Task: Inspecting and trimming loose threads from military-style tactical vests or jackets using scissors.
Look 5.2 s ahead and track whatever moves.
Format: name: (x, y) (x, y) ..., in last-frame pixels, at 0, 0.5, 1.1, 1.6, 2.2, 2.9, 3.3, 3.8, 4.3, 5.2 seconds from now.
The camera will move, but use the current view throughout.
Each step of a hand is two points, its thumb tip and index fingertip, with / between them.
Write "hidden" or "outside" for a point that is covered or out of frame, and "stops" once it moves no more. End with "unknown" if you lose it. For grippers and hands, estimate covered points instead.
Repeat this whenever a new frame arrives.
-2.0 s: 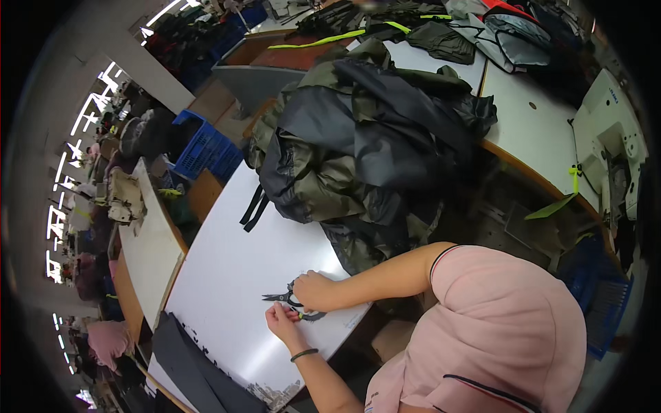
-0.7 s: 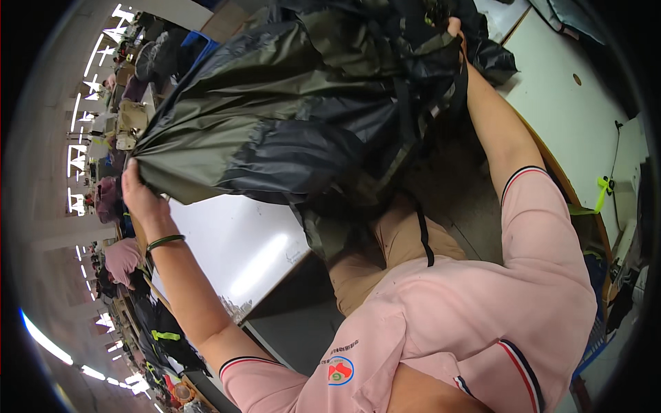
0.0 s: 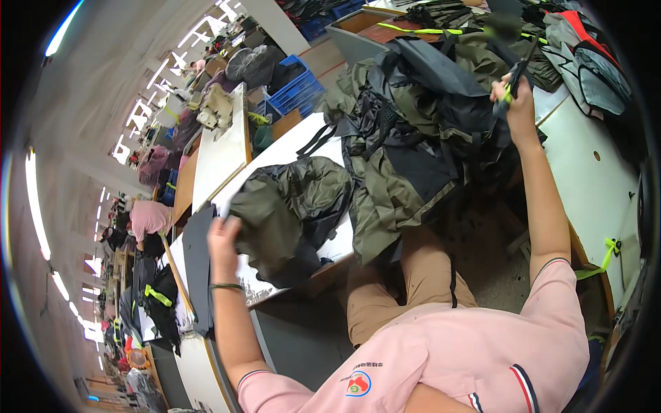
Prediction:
black scissors with neon-green tie: (513, 83) (354, 240) (405, 235) (463, 187) (362, 239) (366, 241) (344, 259) (344, 263) (378, 245) (481, 198)
olive and black fabric vest: (291, 217) (321, 241) (384, 250) (316, 258) (299, 290) (315, 285) (322, 284) (329, 283) (333, 283) (370, 274)
left hand: (238, 220)/(235, 217) (365, 297)/(363, 283) (307, 211)/(316, 197) (223, 291)/(211, 284) (224, 312)/(217, 308) (242, 300)/(237, 298) (253, 293)/(249, 292) (262, 294)/(259, 294) (266, 296)/(263, 295) (292, 284)/(289, 279)
right hand: (496, 86)/(501, 85) (343, 249)/(353, 234) (408, 268)/(402, 243) (436, 210)/(451, 185) (368, 244)/(367, 232) (367, 255)/(365, 244) (361, 260)/(355, 249) (361, 258)/(356, 249) (384, 261)/(393, 240) (466, 201)/(479, 196)

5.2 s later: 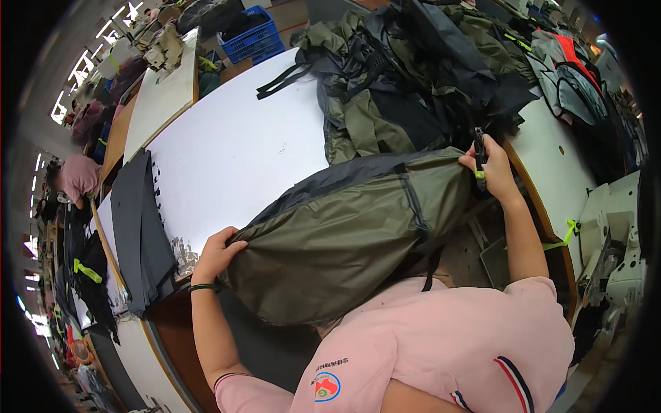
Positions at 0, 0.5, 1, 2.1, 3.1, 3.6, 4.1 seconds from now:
black scissors with neon-green tie: (480, 155) (403, 156) (324, 203) (316, 209) (323, 215) (315, 212) (304, 230)
olive and black fabric vest: (341, 232) (336, 242) (323, 260) (317, 264) (322, 263) (318, 268) (317, 274)
left hand: (245, 246)/(241, 240) (264, 248)/(262, 235) (272, 264)/(272, 251) (272, 267)/(272, 252) (273, 268)/(267, 246) (274, 272)/(272, 259) (281, 277)/(278, 263)
right hand: (465, 155)/(477, 152) (404, 169)/(405, 151) (345, 218)/(342, 182) (335, 226)/(336, 191) (330, 229)/(331, 209) (331, 235)/(333, 202) (321, 251)/(321, 215)

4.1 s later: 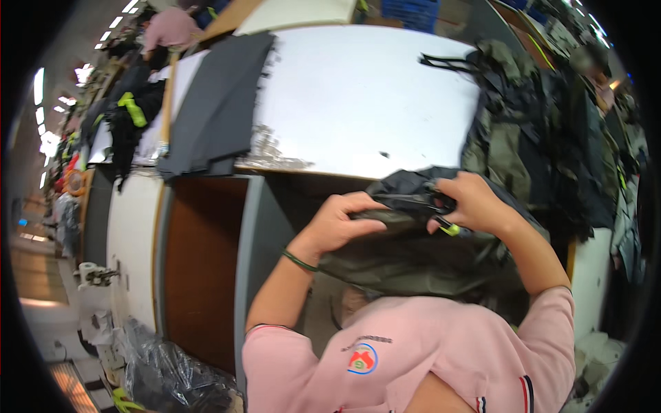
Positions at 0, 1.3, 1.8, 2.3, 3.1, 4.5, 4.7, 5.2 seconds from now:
black scissors with neon-green tie: (429, 202) (618, 234) (489, 302) (540, 235) (537, 231) (539, 220) (520, 218) (511, 216)
olive and black fabric vest: (418, 248) (481, 140) (443, 235) (481, 244) (482, 246) (461, 240) (457, 244) (455, 245)
left hand: (382, 230)/(387, 215) (280, 156)/(289, 133) (491, 197)/(500, 177) (510, 215)/(513, 210) (511, 222)/(515, 217) (465, 213)/(464, 202) (465, 217)/(460, 212) (465, 219)/(461, 213)
right hand: (432, 230)/(449, 200) (571, 232)/(571, 229) (482, 297)/(490, 297) (537, 252)/(552, 243) (540, 246)/(552, 243) (528, 233)/(533, 230) (527, 235)/(541, 220) (523, 234)/(536, 218)

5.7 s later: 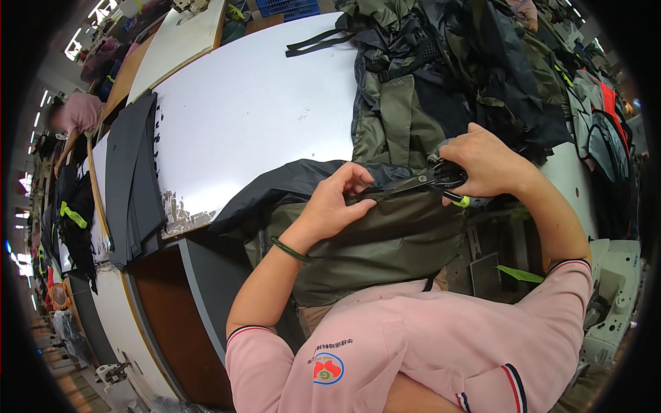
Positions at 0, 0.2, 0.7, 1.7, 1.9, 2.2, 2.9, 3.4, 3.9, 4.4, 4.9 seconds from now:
black scissors with neon-green tie: (428, 180) (418, 182) (415, 183) (418, 184) (421, 183) (422, 185) (423, 183) (463, 168) (496, 146) (480, 155) (476, 155)
olive and black fabric vest: (367, 243) (364, 244) (361, 245) (360, 244) (360, 247) (360, 249) (365, 249) (367, 232) (359, 232) (357, 219) (360, 218)
left hand: (373, 206)/(370, 185) (375, 205)/(372, 181) (377, 206)/(375, 180) (378, 213)/(382, 182) (376, 214)/(379, 182) (377, 213)/(378, 183) (377, 213)/(378, 182) (338, 229)/(331, 210) (267, 220)/(265, 217) (279, 196)/(275, 183) (290, 194)/(283, 183)
right hand: (448, 200)/(458, 169) (440, 203)/(451, 172) (437, 206)/(451, 176) (441, 197)/(445, 185) (444, 197)/(453, 177) (445, 203)/(458, 176) (445, 204)/(457, 178) (472, 179)/(475, 167) (495, 158)/(500, 147) (484, 164)/(492, 154) (480, 162)/(484, 151)

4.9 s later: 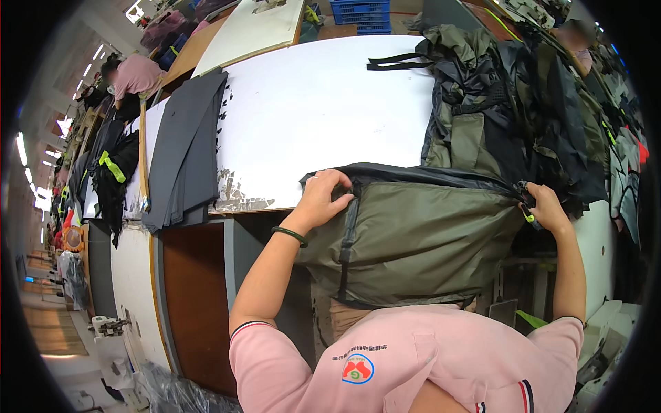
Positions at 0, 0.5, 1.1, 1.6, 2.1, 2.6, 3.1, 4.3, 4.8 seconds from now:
black scissors with neon-green tie: (525, 199) (520, 195) (402, 202) (400, 205) (402, 210) (441, 151) (590, 150) (492, 162) (491, 162)
olive and black fabric vest: (413, 237) (421, 241) (403, 262) (401, 262) (403, 249) (406, 237) (245, 93) (270, 134) (270, 134)
olive and black fabric vest: (475, 136) (475, 136) (475, 136) (475, 136) (475, 136) (475, 136) (475, 136) (459, 139) (288, 195)
left hand: (352, 201)/(348, 189) (346, 210)/(337, 204) (354, 229)/(354, 216) (357, 230)/(358, 216) unknown
right hand: (526, 207)/(532, 197) (520, 207)/(527, 198) (426, 207)/(431, 187) (426, 206)/(434, 191) (425, 211)/(437, 199) (462, 173)/(475, 162) (579, 147)/(593, 156) (481, 165)/(494, 163) (477, 166)/(493, 160)

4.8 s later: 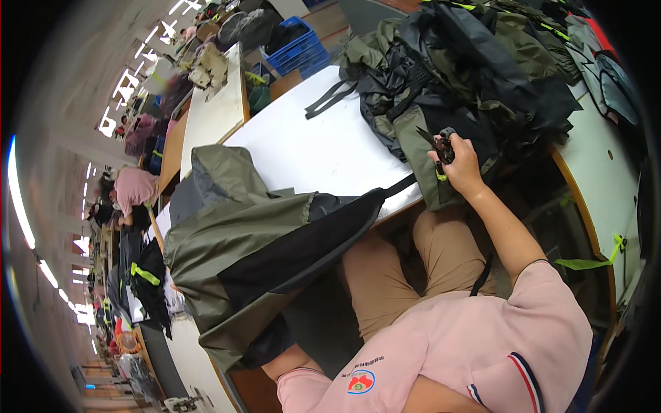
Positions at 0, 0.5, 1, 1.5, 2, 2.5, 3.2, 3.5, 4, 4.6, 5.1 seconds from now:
black scissors with neon-green tie: (440, 149) (381, 215) (411, 119) (443, 170) (469, 107) (502, 177) (311, 160) (306, 139) (418, 139) (487, 144) (501, 157)
olive and black fabric vest: (268, 263) (267, 311) (440, 261) (413, 245) (363, 253) (377, 225) (383, 213) (321, 251) (348, 260) (408, 254) (426, 245)
left hand: (239, 252)/(248, 243) (266, 268)/(275, 265) (342, 248)/(332, 217) (359, 234)/(356, 224) outside/(457, 409) (355, 302)/(351, 284) (347, 235)/(340, 233) (276, 280)/(268, 266) (269, 237)/(271, 238) (365, 255)/(360, 249) (331, 266)/(329, 262)
right hand: (429, 160)/(440, 145) (377, 250)/(373, 234) (410, 168)/(415, 155) (434, 186)/(437, 169) (432, 96)/(427, 81) (480, 180)/(487, 176) (329, 165)/(312, 155) (317, 171)/(308, 156) (403, 208)/(393, 181) (476, 180)/(480, 164) (489, 178)/(492, 168)

